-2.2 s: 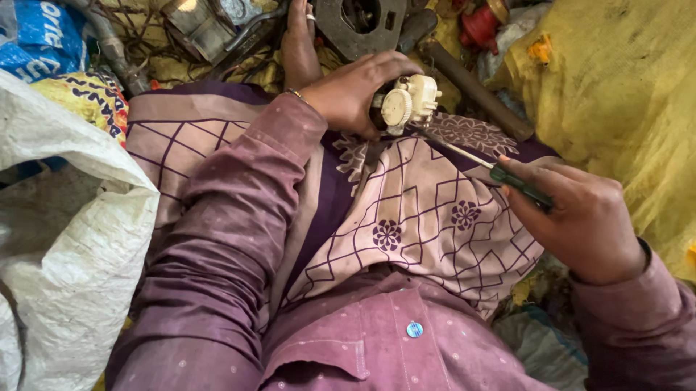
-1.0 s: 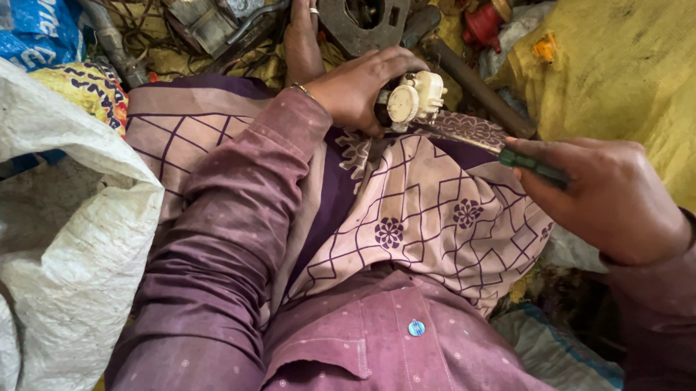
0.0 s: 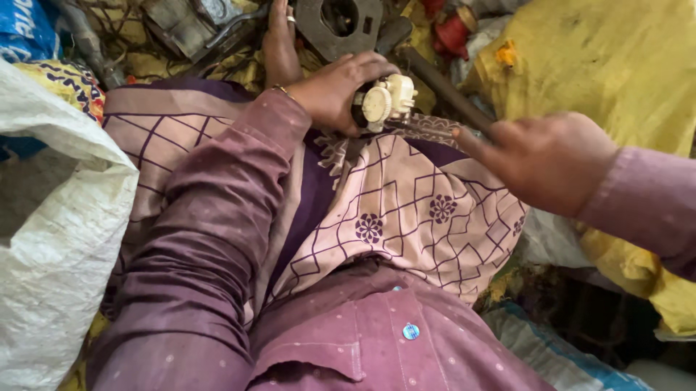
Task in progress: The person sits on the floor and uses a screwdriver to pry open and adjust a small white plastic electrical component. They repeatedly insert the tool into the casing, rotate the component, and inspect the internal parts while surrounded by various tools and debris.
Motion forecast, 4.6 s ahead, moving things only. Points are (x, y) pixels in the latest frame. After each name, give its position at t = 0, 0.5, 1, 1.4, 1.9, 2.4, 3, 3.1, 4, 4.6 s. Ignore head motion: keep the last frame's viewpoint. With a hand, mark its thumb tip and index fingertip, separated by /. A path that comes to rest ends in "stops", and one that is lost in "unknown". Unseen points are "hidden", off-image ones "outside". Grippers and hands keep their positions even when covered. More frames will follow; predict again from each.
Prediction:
green-handled screwdriver: (462, 134) (468, 133) (463, 134) (470, 144) (471, 129) (470, 136) (473, 150) (473, 149) (476, 146) (476, 133)
right hand: (508, 161)/(461, 138) (470, 144)/(489, 139) (506, 145)/(462, 120) (471, 151)/(481, 168) (511, 133)/(465, 104) (496, 143)/(476, 122) (496, 170)/(482, 132) (506, 164)/(473, 132) (494, 162)/(496, 140) (490, 145)/(503, 130)

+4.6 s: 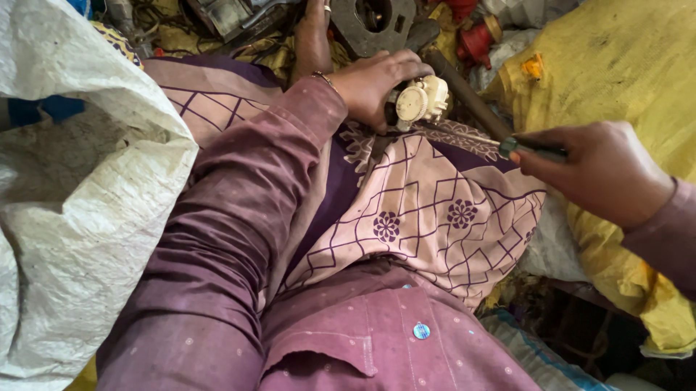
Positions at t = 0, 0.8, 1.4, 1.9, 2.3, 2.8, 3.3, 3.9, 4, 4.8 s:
green-handled screwdriver: (502, 146) (506, 147) (509, 148) (504, 153) (493, 162) (494, 160) (502, 157) (507, 149) (505, 153) (497, 141)
right hand: (517, 159)/(529, 145) (519, 146)/(520, 142) (532, 162)/(532, 159) (523, 159)/(519, 156) (519, 184)/(500, 150) (505, 179)/(498, 150) (510, 174)/(508, 143) (526, 153)/(529, 152) (516, 162)/(522, 158) (526, 151)/(509, 139)

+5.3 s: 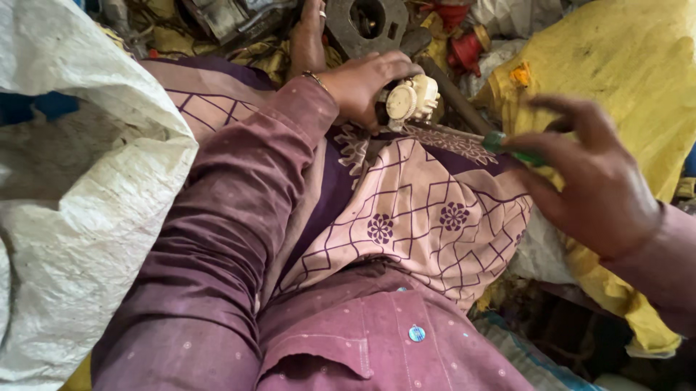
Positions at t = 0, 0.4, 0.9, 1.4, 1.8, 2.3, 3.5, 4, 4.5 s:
white plastic motor component: (410, 101) (399, 91) (401, 112) (398, 113) (399, 114) (400, 115) (387, 120) (385, 119) (414, 115)
green-handled screwdriver: (487, 142) (482, 140) (460, 152) (464, 161) (459, 164) (469, 156) (472, 162) (528, 101) (466, 80)
left hand: (372, 129)/(422, 69) (368, 126)/(414, 58) (365, 137)/(417, 86) (361, 138)/(414, 88) (362, 139)/(415, 90) (360, 139)/(412, 88) (353, 147)/(410, 96) (360, 153)/(405, 92) (404, 159)/(410, 143)
right hand: (508, 171)/(515, 155) (501, 169)/(509, 149) (472, 192)/(490, 169) (490, 192)/(503, 175) (467, 200)/(483, 179) (485, 194)/(531, 139) (496, 181)/(520, 159) (509, 115)/(490, 117) (442, 117)/(430, 106)

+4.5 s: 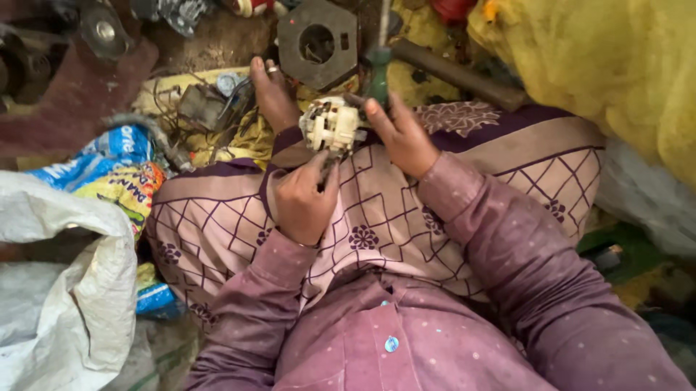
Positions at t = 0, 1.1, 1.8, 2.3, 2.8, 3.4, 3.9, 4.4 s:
green-handled screwdriver: (380, 56) (359, 62) (358, 63) stops
right hand: (369, 107)/(364, 99) (360, 107)/(350, 93) (357, 104)/(349, 99) (359, 104)/(350, 91) (359, 103)/(351, 90) (359, 104)/(353, 88) (359, 103)/(353, 93) (358, 104)/(354, 96)

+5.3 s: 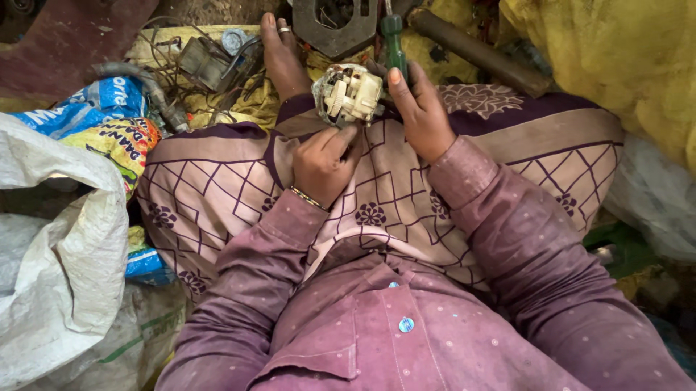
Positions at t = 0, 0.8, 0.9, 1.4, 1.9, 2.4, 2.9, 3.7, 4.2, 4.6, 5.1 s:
green-handled screwdriver: (391, 27) (390, 27) (389, 27) (389, 28) (389, 28) (390, 27) (382, 30) (373, 35) stops
left hand: (358, 144)/(354, 127) (363, 141)/(351, 125) (360, 140)/(350, 121) (359, 143)/(349, 123) (369, 141)/(354, 129) (362, 133)/(354, 122) (354, 130)/(343, 119) (360, 139)/(342, 135) (350, 144)/(349, 123) (360, 134)/(346, 141) (368, 135)/(347, 136)
right hand: (394, 75)/(387, 68) (392, 75)/(385, 72) (391, 74)/(384, 72) (393, 75)/(389, 75) (392, 74)/(389, 71) (392, 75)/(388, 70) (389, 77)/(386, 80) (383, 79)/(389, 84) stops

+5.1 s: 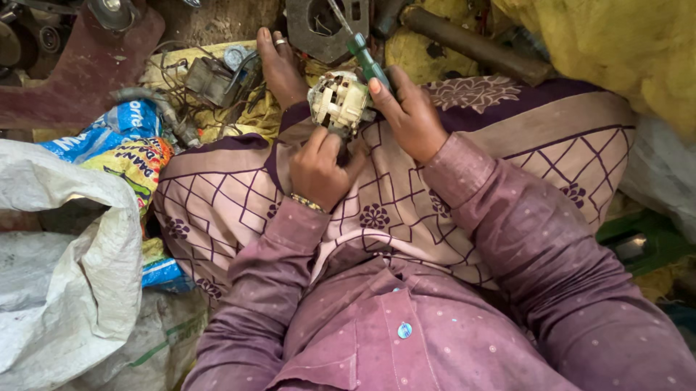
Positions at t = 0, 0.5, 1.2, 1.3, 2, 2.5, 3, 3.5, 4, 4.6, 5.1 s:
white plastic motor component: (339, 102) (339, 103) (338, 104) (338, 103) (337, 102) (328, 107) stops
left hand: (360, 143)/(339, 147) (356, 140)/(340, 144) (357, 147)/(340, 150) (357, 149)/(338, 150) (346, 147)/(340, 145) (339, 149)/(330, 142) (346, 146)/(333, 137) (343, 149)/(333, 140) (346, 150)/(334, 141) (339, 143)/(306, 133) (303, 79)/(304, 53)
right hand: (372, 86)/(379, 93) (373, 86)/(379, 91) (372, 87)/(380, 93) (374, 85)/(380, 87) (375, 85)/(380, 88) (373, 85)/(373, 86) (369, 83)/(368, 85) (369, 83)/(371, 91) (371, 80)/(372, 90) (372, 78)/(367, 80) (396, 75)/(380, 80)

